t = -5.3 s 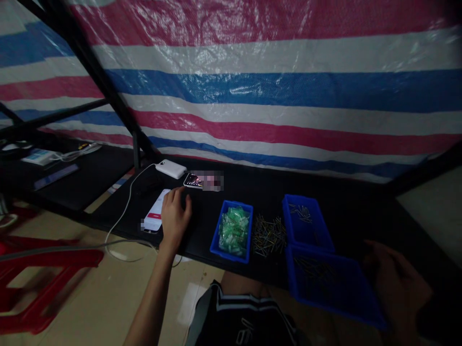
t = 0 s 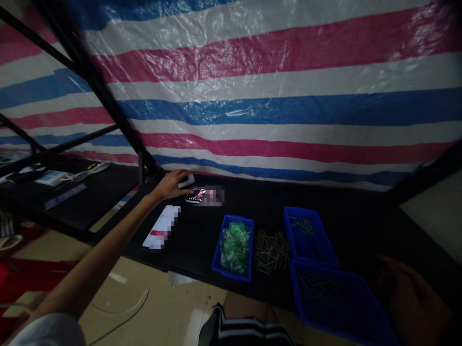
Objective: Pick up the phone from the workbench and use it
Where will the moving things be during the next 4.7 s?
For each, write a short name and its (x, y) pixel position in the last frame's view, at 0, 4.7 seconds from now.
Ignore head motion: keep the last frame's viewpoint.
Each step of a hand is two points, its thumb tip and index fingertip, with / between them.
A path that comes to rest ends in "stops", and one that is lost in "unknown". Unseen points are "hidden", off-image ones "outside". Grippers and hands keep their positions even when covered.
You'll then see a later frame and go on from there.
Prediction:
smartphone playing a video: (204, 196) (178, 186)
left hand: (192, 192)/(192, 173) (151, 189)/(148, 183)

